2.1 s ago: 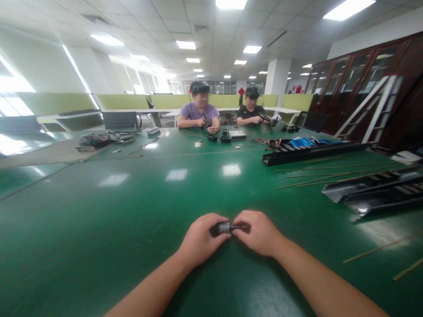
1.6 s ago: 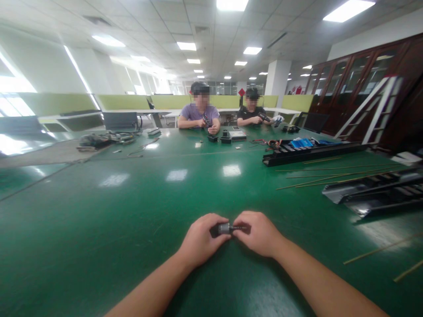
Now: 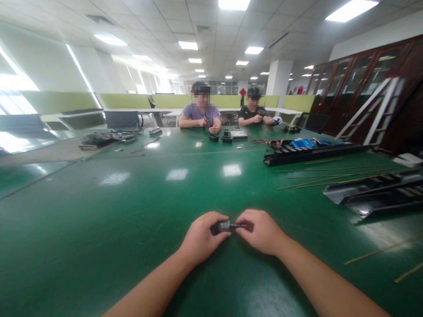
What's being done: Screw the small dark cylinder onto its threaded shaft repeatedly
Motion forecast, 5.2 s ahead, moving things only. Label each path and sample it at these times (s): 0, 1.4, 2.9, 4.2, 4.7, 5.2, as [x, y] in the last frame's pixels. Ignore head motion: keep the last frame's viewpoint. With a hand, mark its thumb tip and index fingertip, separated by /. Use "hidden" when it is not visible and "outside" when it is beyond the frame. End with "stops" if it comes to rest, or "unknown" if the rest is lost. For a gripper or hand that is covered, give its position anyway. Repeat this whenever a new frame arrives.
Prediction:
small dark cylinder: [240, 225] [242, 222] [246, 219] hidden hidden [231, 247]
right hand: [239, 229]/[238, 229] [242, 226]/[239, 225] [246, 223]/[243, 222] [242, 221]/[241, 219] [241, 222]/[240, 219] [233, 254]/[228, 246]

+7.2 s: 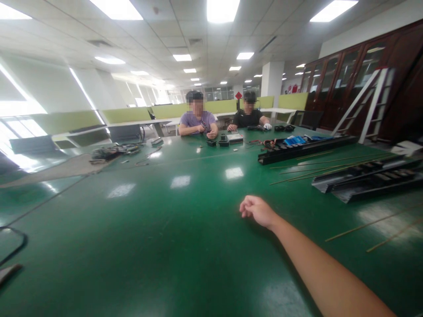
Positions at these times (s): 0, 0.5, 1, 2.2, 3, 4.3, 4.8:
right hand: [244, 208]/[248, 208] [245, 209]/[248, 209] [246, 209]/[245, 208] [234, 228]/[229, 221] [230, 223]/[230, 226] [232, 226]/[231, 223] [232, 224]/[231, 223]

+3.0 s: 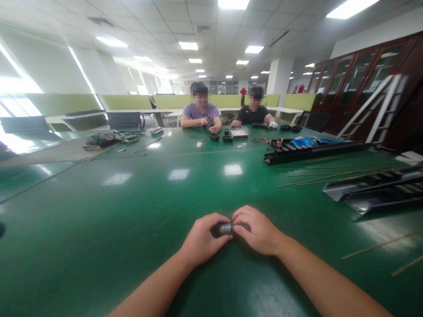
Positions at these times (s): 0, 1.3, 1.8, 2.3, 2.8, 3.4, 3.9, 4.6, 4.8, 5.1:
small dark cylinder: [235, 227] [236, 226] [237, 225] [238, 225] [239, 225] [239, 224] [241, 224] stops
right hand: [235, 228]/[234, 231] [237, 231]/[236, 228] [236, 229]/[236, 228] [237, 229]/[237, 227] [238, 229]/[238, 228] [238, 228]/[239, 228] [240, 228]/[240, 226] [241, 227]/[241, 225] stops

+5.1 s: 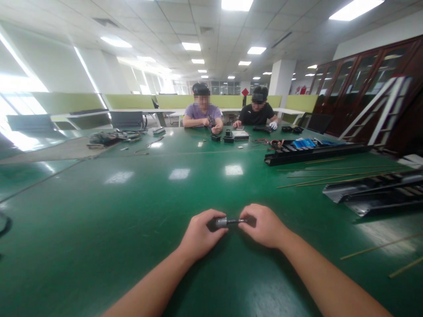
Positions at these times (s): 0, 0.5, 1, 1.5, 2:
small dark cylinder: [243, 221] [244, 220] [245, 220] [246, 219] [248, 211]
right hand: [242, 224]/[242, 222] [244, 224]/[244, 222] [245, 224]/[244, 222] [246, 224]/[245, 222] [246, 214]/[246, 213]

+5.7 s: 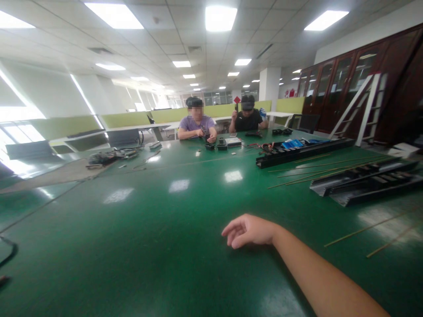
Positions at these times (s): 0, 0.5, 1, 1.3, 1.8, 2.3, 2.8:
silver metal part with dark threaded shaft: hidden hidden [157, 231] [211, 223] [215, 232] stops
small dark cylinder: hidden hidden [157, 228] [217, 221] [225, 230] stops
right hand: [233, 251]/[222, 237] [234, 251]/[222, 237] [234, 245]/[225, 231] [233, 236]/[229, 222] [232, 239]/[225, 229] [229, 239]/[226, 233] [229, 239]/[226, 234]

